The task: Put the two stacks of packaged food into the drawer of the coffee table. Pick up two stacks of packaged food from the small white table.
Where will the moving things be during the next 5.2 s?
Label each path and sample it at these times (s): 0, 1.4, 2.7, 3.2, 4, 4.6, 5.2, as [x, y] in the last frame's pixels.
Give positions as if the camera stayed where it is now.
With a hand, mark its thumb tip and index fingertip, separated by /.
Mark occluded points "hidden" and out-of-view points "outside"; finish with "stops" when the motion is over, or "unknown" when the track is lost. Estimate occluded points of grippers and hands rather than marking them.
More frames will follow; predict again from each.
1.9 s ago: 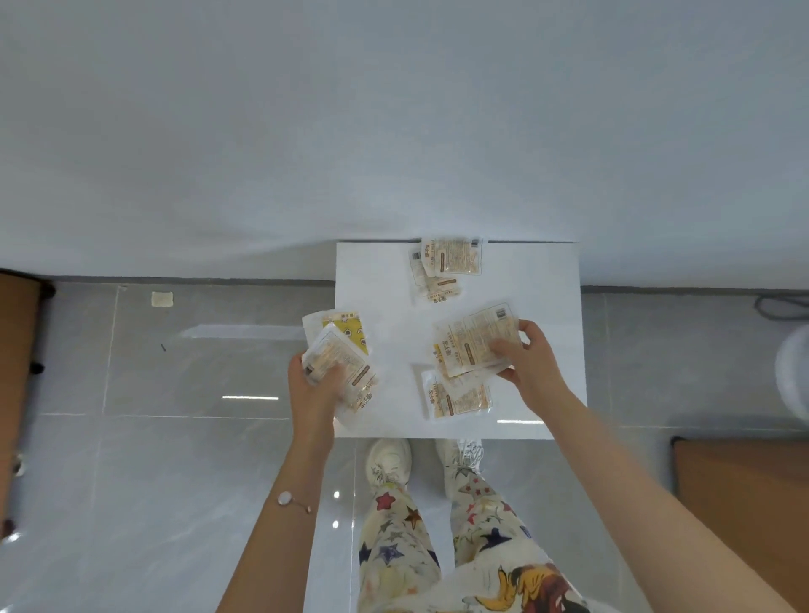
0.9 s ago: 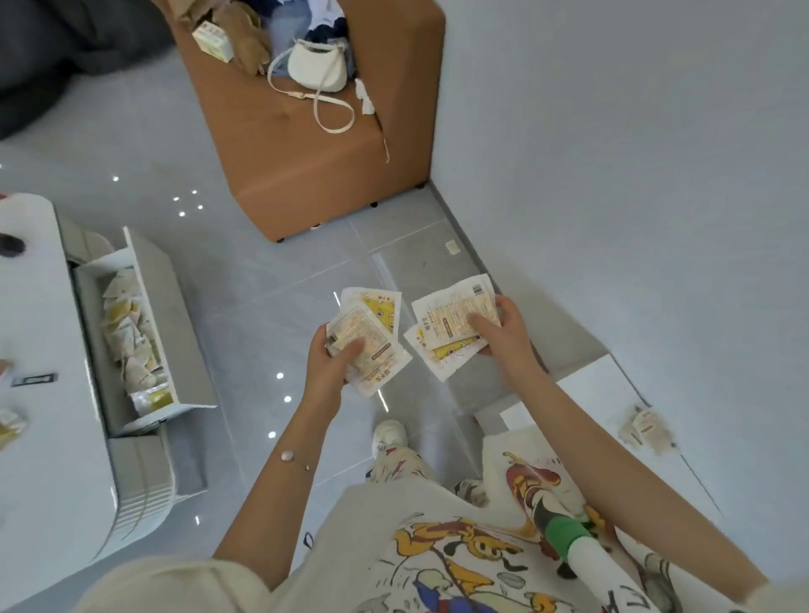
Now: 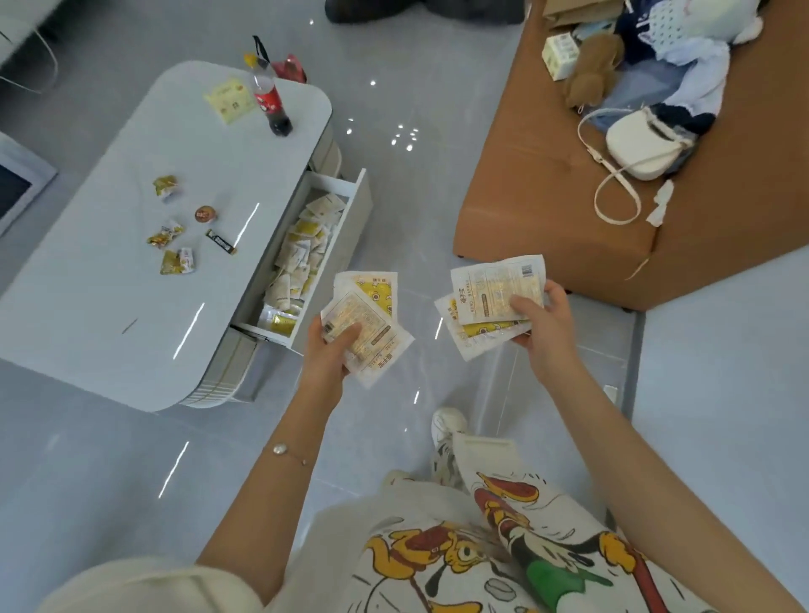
stack of white and yellow food packets: [367, 326] [232, 256] [245, 268] [204, 218] hidden hidden hidden
stack of white and yellow food packets: [493, 303] [284, 139] [278, 227] [278, 227] hidden hidden hidden
left hand: [361, 329]/[343, 309] [230, 257]/[220, 259] [243, 263]/[224, 270] [165, 224]/[124, 236] [176, 497]/[129, 559] outside outside
right hand: [511, 300]/[525, 285] [300, 141]/[299, 130] [267, 207]/[254, 193] [185, 152]/[154, 147] [104, 403]/[48, 437] outside outside

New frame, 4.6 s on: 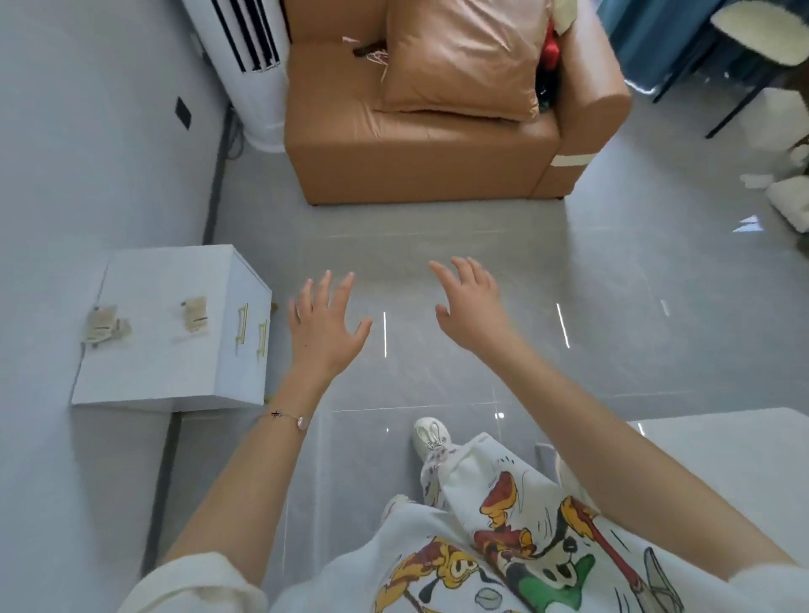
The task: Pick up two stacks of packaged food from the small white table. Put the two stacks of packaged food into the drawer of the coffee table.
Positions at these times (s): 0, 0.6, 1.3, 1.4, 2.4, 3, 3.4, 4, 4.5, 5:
pair of clear food packets: [104, 326] [104, 326] [104, 326] [104, 326] [105, 324] [133, 321] [134, 352] [61, 420] [141, 589] outside
clear food packet with beige label: [195, 315] [195, 315] [195, 315] [195, 315] [186, 312] [167, 304] [142, 310] [27, 359] [17, 542] outside
left hand: [366, 315]/[346, 271] [171, 308]/[118, 293] [81, 307]/[37, 309] [83, 311]/[41, 317] [116, 329]/[96, 351] [146, 332]/[128, 328] [144, 362]/[121, 370] [91, 421]/[59, 465] [177, 575]/outside outside
right hand: [442, 301]/[439, 257] [280, 216]/[253, 189] [151, 232]/[130, 218] [146, 239]/[124, 226] [186, 310]/[180, 302] [168, 301]/[167, 298] [143, 311]/[141, 308] [37, 356]/[28, 358] [31, 535]/outside outside

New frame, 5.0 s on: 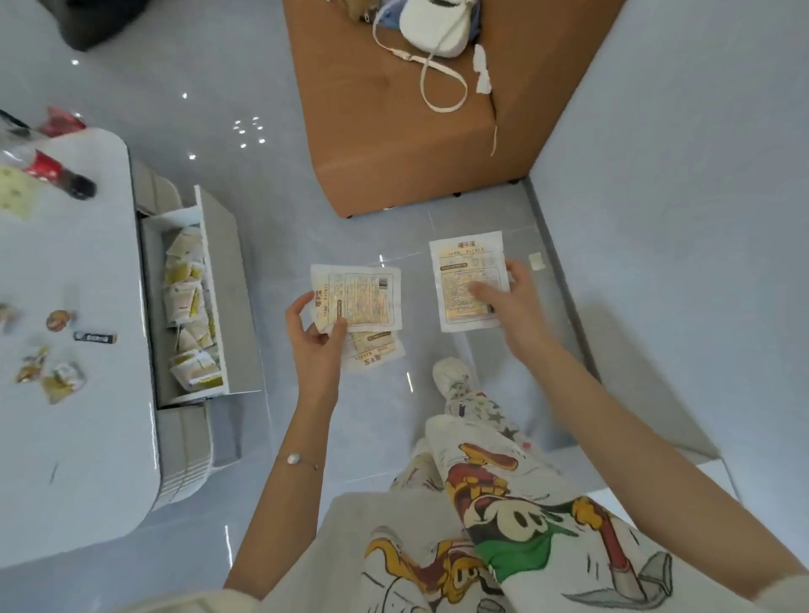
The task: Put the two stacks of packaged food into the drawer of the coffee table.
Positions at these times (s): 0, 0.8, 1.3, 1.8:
pair of clear food packets: [358, 310] [187, 290] [78, 307] [127, 329]
clear food packet with beige label: [470, 281] [261, 202] [145, 185] [151, 222]
left hand: [345, 321]/[318, 296] [187, 309]/[153, 311] [84, 325]/[42, 329] [125, 335]/[107, 349]
right hand: [469, 287]/[485, 267] [243, 198]/[246, 177] [119, 179]/[117, 164] [133, 218]/[126, 211]

